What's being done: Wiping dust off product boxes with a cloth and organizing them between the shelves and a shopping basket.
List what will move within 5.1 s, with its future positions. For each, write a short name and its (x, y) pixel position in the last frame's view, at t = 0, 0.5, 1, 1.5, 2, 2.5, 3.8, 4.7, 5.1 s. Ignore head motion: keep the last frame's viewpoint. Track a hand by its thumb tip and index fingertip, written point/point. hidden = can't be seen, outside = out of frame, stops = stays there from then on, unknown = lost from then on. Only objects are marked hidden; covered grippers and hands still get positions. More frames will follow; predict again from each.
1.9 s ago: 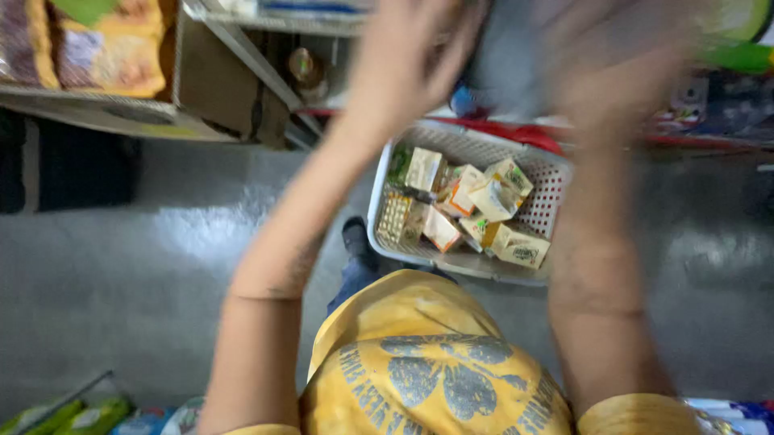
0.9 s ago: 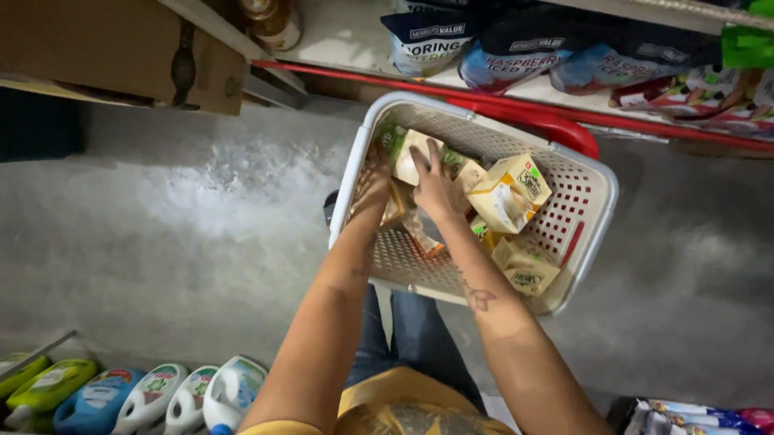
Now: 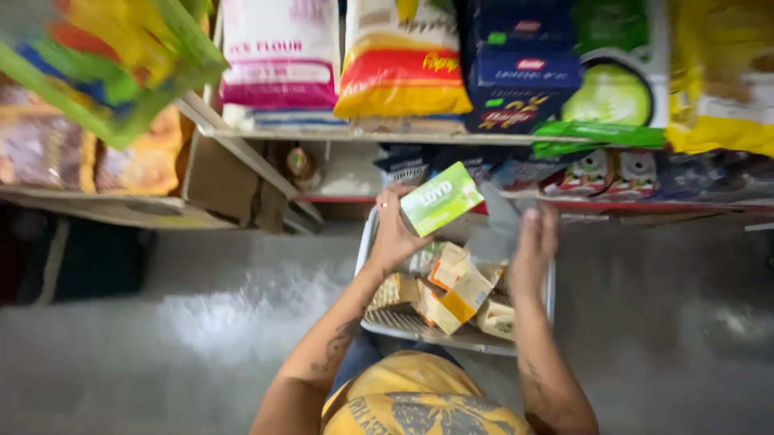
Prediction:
gray cleaning cloth: (496, 227) (440, 183) (472, 151) (505, 158) (474, 165) (500, 160) (470, 206) (474, 219) (463, 198)
green Loyd Digestion tea box: (441, 199) (467, 173) (429, 175) (444, 171) (422, 181) (451, 181) (434, 185) (444, 206) (429, 175)
left hand: (440, 234)/(415, 187) (443, 213)/(419, 167) (424, 157)/(394, 138) (435, 156)/(394, 121) (431, 152)/(398, 131) (454, 159)/(438, 125) (419, 157)/(436, 152) (446, 187)/(429, 122) (399, 162)/(421, 112)
right hand: (514, 220)/(517, 209) (449, 190)/(448, 160) (449, 187)/(472, 149) (462, 187)/(495, 149) (462, 188)/(482, 150) (493, 181)/(482, 148) (467, 165)/(465, 141) (495, 151)/(489, 132) (481, 150)/(486, 121)

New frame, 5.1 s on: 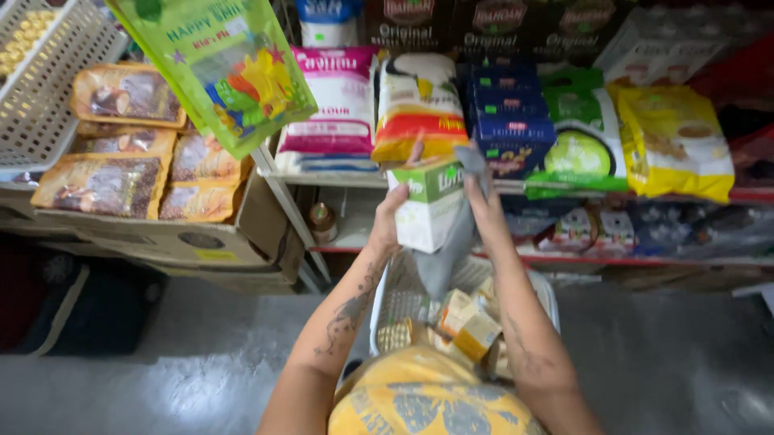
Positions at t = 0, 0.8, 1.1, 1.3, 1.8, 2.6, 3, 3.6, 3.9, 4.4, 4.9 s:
gray cleaning cloth: (453, 230) outside outside outside outside (481, 314) (497, 268) outside outside outside outside
green Loyd Digestion tea box: (428, 203) outside outside outside outside hidden hidden outside stops
left hand: (407, 188)/(421, 159) outside outside outside outside (432, 186)/(449, 218) (410, 200)/(407, 210) outside outside outside outside
right hand: (466, 188)/(468, 171) outside outside outside outside (474, 283)/(479, 265) (503, 245)/(504, 231) outside outside outside outside

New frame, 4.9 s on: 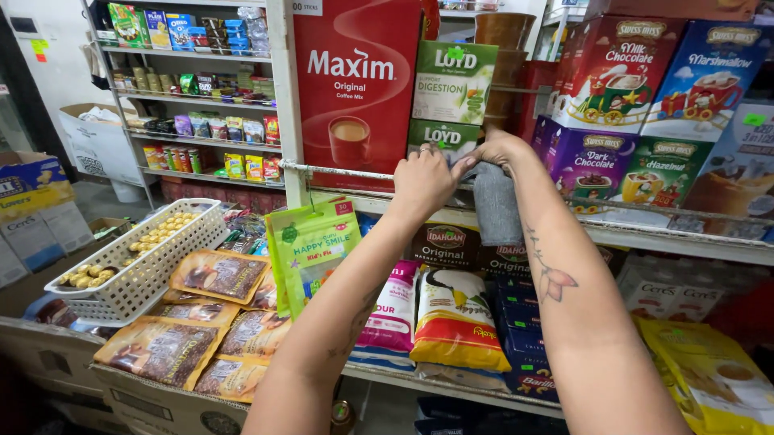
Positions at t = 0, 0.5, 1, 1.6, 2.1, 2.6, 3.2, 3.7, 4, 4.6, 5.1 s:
gray cleaning cloth: (493, 199) (500, 205) (502, 207) outside outside outside outside outside outside outside outside
left hand: (472, 162)/(433, 159) (474, 147)/(424, 107) (476, 141)/(418, 105) (540, 426)/(530, 392) outside outside outside outside outside outside outside
right hand: (467, 162)/(469, 126) (464, 154)/(488, 101) (460, 155)/(476, 107) (534, 373)/(536, 372) outside outside outside outside outside outside outside

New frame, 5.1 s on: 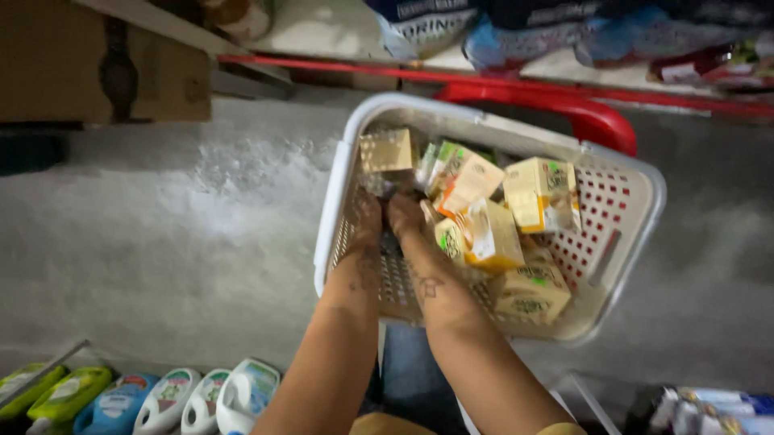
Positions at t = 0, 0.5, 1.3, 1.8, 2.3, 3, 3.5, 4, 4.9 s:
gray cleaning cloth: (392, 236) (446, 286) (688, 275) (673, 168) (590, 253) outside (556, 410) (493, 293) (603, 132)
green and purple Loyd Sugar tea box: hidden (417, 236) (553, 295) (481, 241) (501, 211) (433, 298) (441, 214) (434, 279) (466, 249)
left hand: (398, 177)/(381, 164) (428, 237)/(405, 160) (627, 357)/(517, 215) (491, 206)/(425, 149) (419, 161)/(434, 106) (406, 294)/(458, 99) (324, 174)/(466, 124) (403, 248)/(462, 139) (353, 242)/(482, 134)
right hand: (397, 199)/(408, 186) (421, 238)/(438, 183) (729, 284)/(719, 208) (602, 226)/(712, 129) (659, 195)/(623, 104) outside/(662, 355) (482, 416)/outside (505, 322)/(533, 289) (610, 202)/(614, 108)

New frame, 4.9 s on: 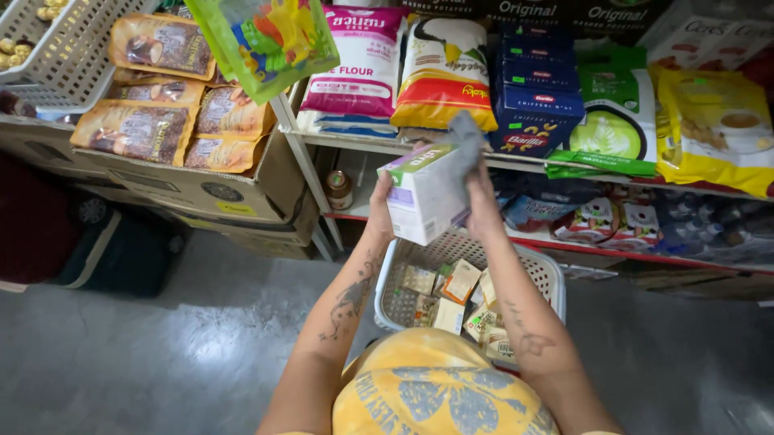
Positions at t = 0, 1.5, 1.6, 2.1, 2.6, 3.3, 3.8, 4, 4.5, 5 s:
gray cleaning cloth: (463, 151) (453, 157) (457, 174) (419, 175) (447, 174) (454, 129) (478, 134) (442, 146) (572, 42) outside
green and purple Loyd Sugar tea box: (423, 193) (415, 184) (420, 184) (424, 181) (412, 148) (423, 174) (420, 145) (431, 124) (484, 23) outside
left hand: (383, 168)/(422, 149) (365, 154)/(414, 148) (376, 152)/(400, 165) (431, 200)/(426, 169) (386, 146)/(399, 139) (398, 147)/(406, 145) (372, 137)/(406, 129) (398, 145)/(408, 139) (425, 60)/outside outside
right hand: (468, 169)/(469, 147) (457, 172)/(464, 143) (456, 185)/(470, 156) (424, 178)/(423, 146) (424, 202)/(429, 182) (444, 132)/(454, 97) (462, 142)/(480, 113) (413, 160)/(413, 127) (492, 95)/outside outside

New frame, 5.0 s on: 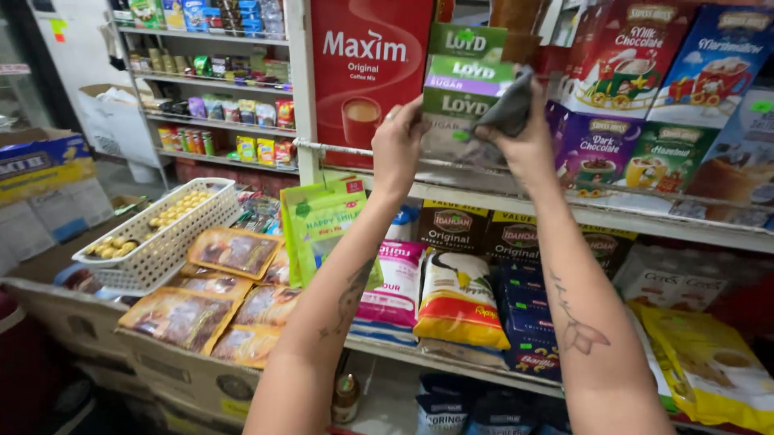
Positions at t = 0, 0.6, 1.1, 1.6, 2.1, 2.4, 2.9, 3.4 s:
gray cleaning cloth: (510, 109) (497, 136) (498, 135) (493, 140) (514, 161) (514, 165) (512, 161) (508, 161)
green and purple Loyd Sugar tea box: (469, 106) (454, 142) (458, 140) (461, 142) (474, 147) (473, 147) (478, 144) (480, 146)
left hand: (425, 123)/(425, 96) (422, 153)/(426, 100) (421, 138)/(433, 108) (426, 131)/(435, 107) (450, 130)/(458, 109) (448, 129)/(457, 111) (456, 128)/(461, 112) (462, 127)/(464, 116)
right hand: (476, 131)/(521, 72) (481, 155)/(498, 118) (484, 156)/(505, 125) (482, 161)/(504, 133) (505, 148)/(499, 138) (502, 154)/(492, 145) (476, 154)/(491, 112) (477, 154)/(491, 114)

